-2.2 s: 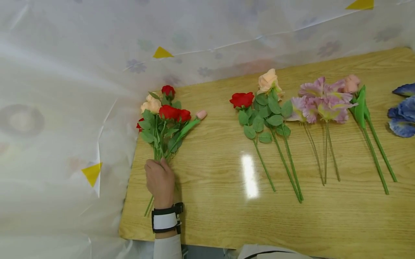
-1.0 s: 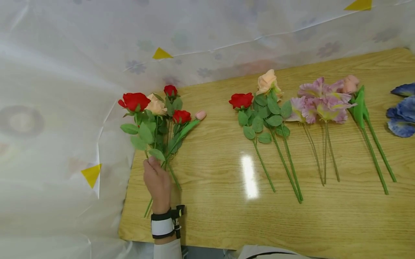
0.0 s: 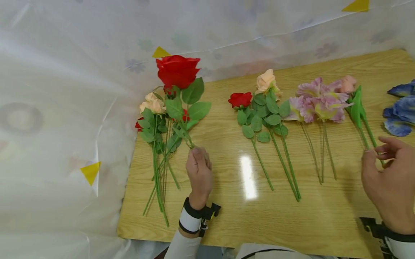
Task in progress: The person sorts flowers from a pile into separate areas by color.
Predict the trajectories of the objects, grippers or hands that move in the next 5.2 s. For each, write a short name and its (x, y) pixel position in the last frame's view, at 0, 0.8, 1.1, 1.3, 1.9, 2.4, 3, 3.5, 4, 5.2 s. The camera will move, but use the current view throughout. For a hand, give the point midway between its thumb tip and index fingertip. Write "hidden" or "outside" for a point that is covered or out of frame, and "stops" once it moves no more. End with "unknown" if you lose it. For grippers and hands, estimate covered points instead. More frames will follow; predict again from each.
large red rose: (184, 126) (215, 132) (212, 129) (205, 129) (236, 123) (252, 123) (257, 123) (257, 123) (254, 126) (244, 135)
small red rose with a thin stem: (167, 133) (167, 133) (167, 133) (167, 133) (167, 133) (167, 133) (167, 133) (165, 129) (149, 117) (155, 89)
left hand: (203, 156) (241, 154) (244, 151) (244, 150) (215, 150) (171, 164) (169, 165) (165, 161) (161, 163) (186, 158)
right hand: (382, 142) (246, 168) (244, 174) (248, 178) (268, 166) (280, 163) (282, 161) (279, 156) (276, 159) (265, 166)

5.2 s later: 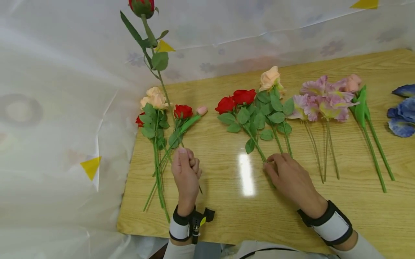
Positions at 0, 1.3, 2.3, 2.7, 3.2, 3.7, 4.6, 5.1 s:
small red rose with a thin stem: (163, 86) (239, 81) (261, 84) (260, 99) (257, 107) (258, 114) (252, 118) (254, 120)
peach rose: (156, 131) (156, 131) (156, 131) (156, 131) (156, 131) (154, 128) (163, 108) (197, 100)
left hand: (190, 156) (252, 160) (182, 156) (176, 161) (158, 166) (154, 160) (175, 151) (204, 150)
right hand: (268, 165) (249, 181) (288, 166) (291, 168) (288, 169) (283, 167) (270, 171) (269, 171)

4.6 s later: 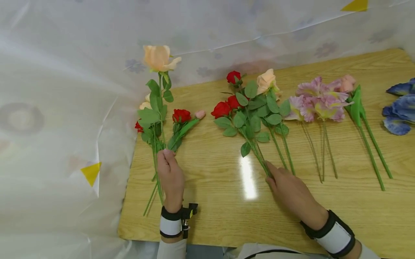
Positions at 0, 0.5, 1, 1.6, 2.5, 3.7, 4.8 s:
peach rose: (161, 112) (194, 103) (196, 98) (229, 95) (279, 91) (284, 107) (274, 119)
left hand: (173, 153) (201, 151) (208, 152) (250, 156) (178, 158) (167, 165) (170, 161)
right hand: (268, 172) (267, 172) (266, 167) (249, 182) (302, 159) (304, 157) (298, 162)

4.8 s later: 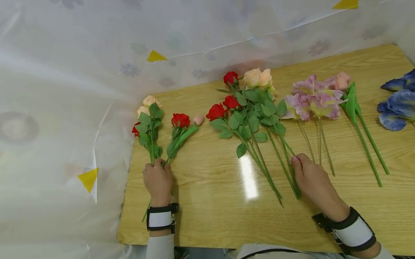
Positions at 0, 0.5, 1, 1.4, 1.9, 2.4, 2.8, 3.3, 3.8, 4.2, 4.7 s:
pink tulip: (179, 142) (161, 130) (132, 129) (144, 125) (205, 119) (233, 115) (248, 123) (280, 107) (353, 98) (367, 97) (380, 114)
open red rose: (172, 147) (172, 147) (172, 147) (172, 147) (172, 147) (172, 147) (172, 147) (172, 147) (172, 147) (173, 146) (169, 136)
left hand: (168, 164) (161, 158) (148, 157) (166, 156) (216, 157) (248, 159) (269, 163) (235, 148) (174, 154) (169, 159) (171, 157)
right hand: (295, 161) (292, 162) (291, 159) (288, 159) (271, 166) (256, 179) (266, 178) (296, 166) (351, 151) (375, 149) (389, 155)

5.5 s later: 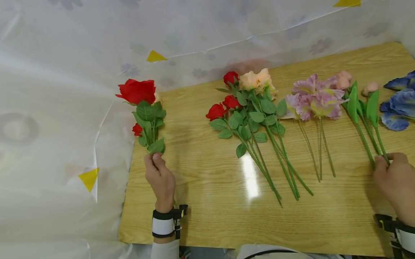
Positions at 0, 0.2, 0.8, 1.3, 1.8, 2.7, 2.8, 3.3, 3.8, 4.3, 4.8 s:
open red rose: (148, 129) (146, 130) (126, 142) (164, 139) (189, 136) (234, 111) (237, 111) (245, 117) (245, 125) (248, 128) (244, 131)
peach rose: (152, 131) (152, 131) (152, 131) (152, 131) (152, 131) (152, 131) (152, 131) (152, 131) (151, 132) (141, 126) (125, 107)
left hand: (161, 155) (161, 156) (158, 158) (197, 160) (218, 163) (178, 153) (172, 155) (161, 166) (164, 171) (157, 166) (158, 161)
right hand: (391, 155) (390, 154) (333, 150) (255, 169) (240, 188) (268, 168) (269, 167) (271, 164) (271, 167) (271, 164) (266, 169)

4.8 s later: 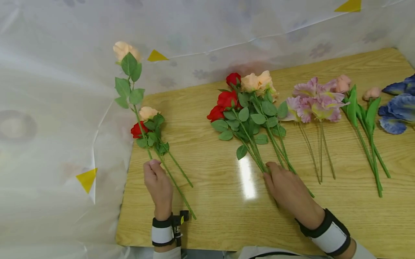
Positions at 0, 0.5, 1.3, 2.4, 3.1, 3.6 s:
peach rose: (136, 108) (155, 91) (292, 88) (303, 88) (290, 108) (284, 112)
left hand: (160, 162) (184, 161) (260, 174) (221, 158) (183, 167) (177, 168)
right hand: (267, 170) (261, 170) (264, 164) (309, 152) (306, 156) (303, 157)

